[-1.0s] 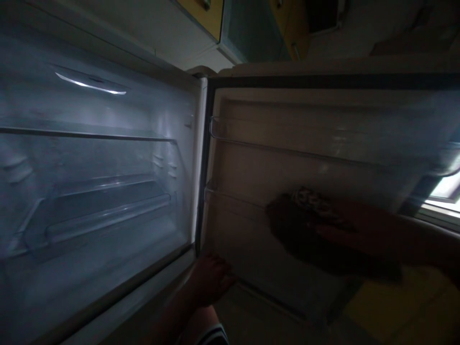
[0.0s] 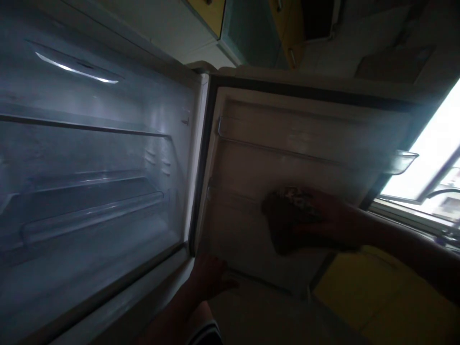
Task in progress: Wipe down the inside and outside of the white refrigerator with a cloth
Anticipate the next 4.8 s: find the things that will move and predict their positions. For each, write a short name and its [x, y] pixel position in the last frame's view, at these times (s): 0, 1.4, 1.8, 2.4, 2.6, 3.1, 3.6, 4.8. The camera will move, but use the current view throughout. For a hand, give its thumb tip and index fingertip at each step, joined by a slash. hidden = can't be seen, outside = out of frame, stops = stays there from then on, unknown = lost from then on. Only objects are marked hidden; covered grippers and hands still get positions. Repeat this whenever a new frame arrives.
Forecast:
dark patterned cleaning cloth: [289, 218] hidden hidden hidden [225, 174] [282, 193] [228, 177] [261, 193]

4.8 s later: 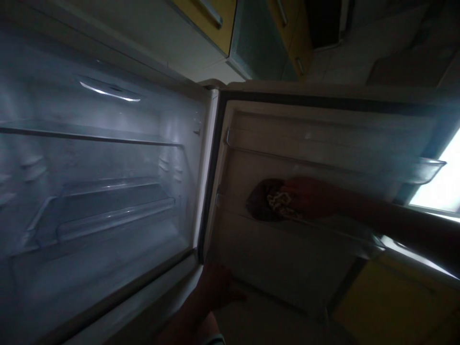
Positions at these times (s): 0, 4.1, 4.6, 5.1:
dark patterned cleaning cloth: [270, 200] [290, 182] [292, 197] [241, 263]
left hand: [249, 298]/[227, 288] [250, 289]/[231, 282] [251, 286]/[233, 277] [241, 278]/[239, 269]
right hand: [287, 208]/[284, 204] [296, 195]/[307, 193] [303, 190]/[307, 192] [260, 261]/[250, 242]

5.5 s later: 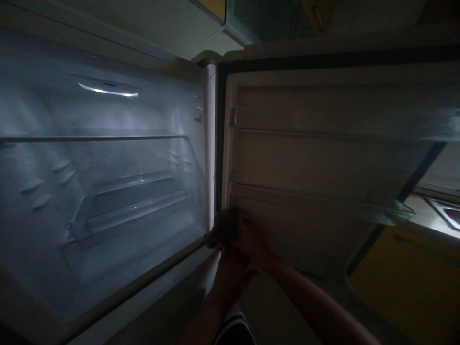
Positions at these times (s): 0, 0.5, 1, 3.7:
dark patterned cleaning cloth: [225, 230] [223, 223] [221, 209] [280, 254]
right hand: [229, 236]/[232, 223] [222, 229]/[230, 219] [218, 216]/[232, 203] [298, 255]/[296, 246]

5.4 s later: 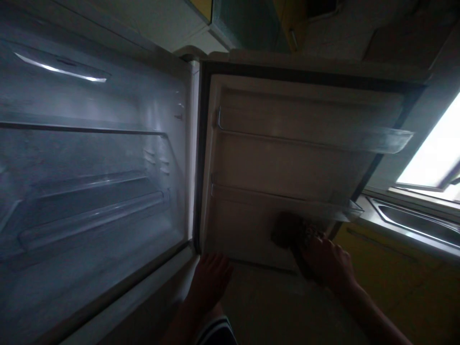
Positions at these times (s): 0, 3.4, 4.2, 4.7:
dark patterned cleaning cloth: [293, 237] [238, 263] [228, 263] [215, 262]
left hand: [228, 264]/[228, 266] [217, 278]/[217, 269] [203, 268]/[206, 249] [204, 275]/[206, 249]
right hand: [304, 241]/[307, 248] [253, 281]/[245, 266] [223, 259]/[212, 256] [217, 248]/[215, 238]

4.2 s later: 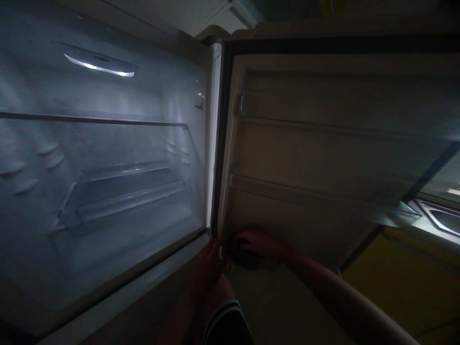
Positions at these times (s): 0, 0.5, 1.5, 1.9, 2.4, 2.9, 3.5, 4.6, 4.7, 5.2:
dark patterned cleaning cloth: [246, 254] [233, 251] [276, 264] [234, 253] [311, 281] [366, 212] [295, 193] [246, 151] [244, 153] [286, 150]
left hand: [221, 255]/[224, 238] [222, 261]/[224, 238] [222, 254]/[227, 240] [217, 254]/[223, 240] [228, 257]/[228, 243] [246, 266]/[240, 256] [245, 263]/[242, 253] [249, 190]/[238, 169] [249, 191]/[238, 172] [250, 194]/[240, 181]
right hand: [241, 249]/[230, 245] [235, 238]/[233, 228] [281, 276]/[277, 258] [234, 266]/[235, 246] [318, 289]/[307, 257] [371, 230]/[366, 197] [298, 209]/[296, 184] [257, 149]/[244, 142] [254, 150]/[239, 143] [304, 154]/[283, 149]

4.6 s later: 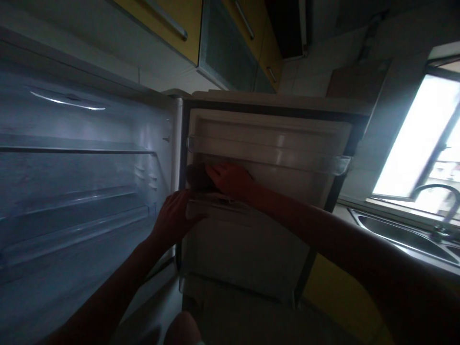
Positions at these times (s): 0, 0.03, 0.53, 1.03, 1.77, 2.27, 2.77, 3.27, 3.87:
dark patterned cleaning cloth: [203, 178] [201, 180] [234, 177] [246, 187] [263, 204] [268, 173] [274, 136] [230, 140] [222, 139]
left hand: [207, 212]/[197, 193] [207, 212]/[197, 196] [207, 215]/[198, 204] [213, 212]/[204, 202] [209, 212]/[200, 205] [204, 216]/[195, 205] [214, 162]/[199, 128] [211, 156]/[205, 136] [210, 156]/[193, 124]
right hand: [211, 177]/[202, 170] [208, 177]/[198, 172] [246, 179]/[232, 176] unknown

